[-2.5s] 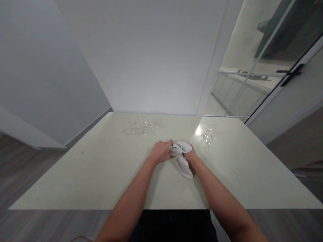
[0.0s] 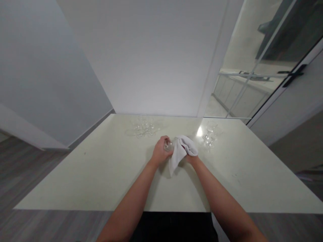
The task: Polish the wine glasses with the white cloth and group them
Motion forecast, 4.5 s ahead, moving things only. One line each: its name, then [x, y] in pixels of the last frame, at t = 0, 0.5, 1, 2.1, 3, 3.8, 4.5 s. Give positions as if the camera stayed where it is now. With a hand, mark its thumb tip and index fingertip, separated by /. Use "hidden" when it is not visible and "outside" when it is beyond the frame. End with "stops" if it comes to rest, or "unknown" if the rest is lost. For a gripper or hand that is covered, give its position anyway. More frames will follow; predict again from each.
white cloth: [181, 151] [175, 151] [173, 154] hidden [172, 160] [174, 156] [172, 152]
clear wine glass: [169, 146] [168, 142] [169, 141] [170, 141] [169, 140] [166, 139] [164, 137]
left hand: [174, 149]/[171, 140] [163, 138]/[169, 134] [171, 143]/[171, 136] [170, 141]/[169, 135] [170, 141]/[169, 134] [168, 139]/[164, 132] [169, 141]/[163, 132]
right hand: [180, 147]/[180, 140] [174, 148]/[174, 143] [173, 151]/[172, 150] unknown

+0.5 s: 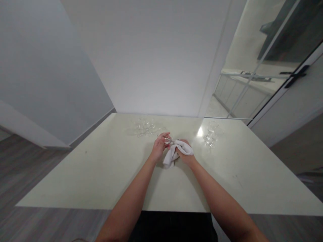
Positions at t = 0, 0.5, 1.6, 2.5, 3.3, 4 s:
white cloth: [176, 151] [173, 154] hidden [172, 160] [174, 155] [173, 152]
clear wine glass: [169, 142] [170, 141] [171, 141] [170, 140] [167, 139] [165, 136]
left hand: [164, 137]/[170, 134] [171, 143]/[172, 136] [171, 141]/[170, 134] [171, 140]/[170, 134] [169, 139]/[165, 132] [170, 141]/[164, 131]
right hand: [175, 148]/[175, 143] [174, 151]/[172, 150] unknown

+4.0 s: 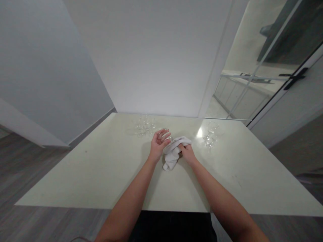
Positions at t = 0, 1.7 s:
white cloth: [173, 152] [170, 160]
clear wine glass: [165, 136] [212, 152]
left hand: [170, 141]/[164, 131] [221, 175]/[212, 162]
right hand: [178, 143]/[177, 144] [168, 154]/[168, 155]

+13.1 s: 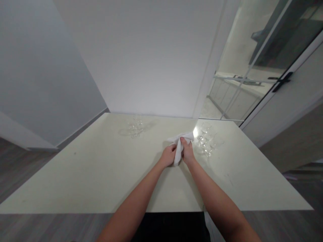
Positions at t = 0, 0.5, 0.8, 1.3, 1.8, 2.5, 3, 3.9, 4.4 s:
white cloth: [179, 146] [176, 148] [174, 153] [170, 160] [170, 162] stops
clear wine glass: [179, 138] [177, 137] [173, 140] [169, 144] stops
left hand: [182, 147]/[180, 152] [175, 142]/[176, 151] [175, 143]/[169, 137] [174, 141]/[171, 137] [173, 140]/[171, 137] [175, 143]/[171, 138] [176, 144]/[171, 138] [174, 142]/[171, 138] [174, 142]/[169, 137]
right hand: [182, 138]/[181, 138] [177, 140]/[175, 141] unknown

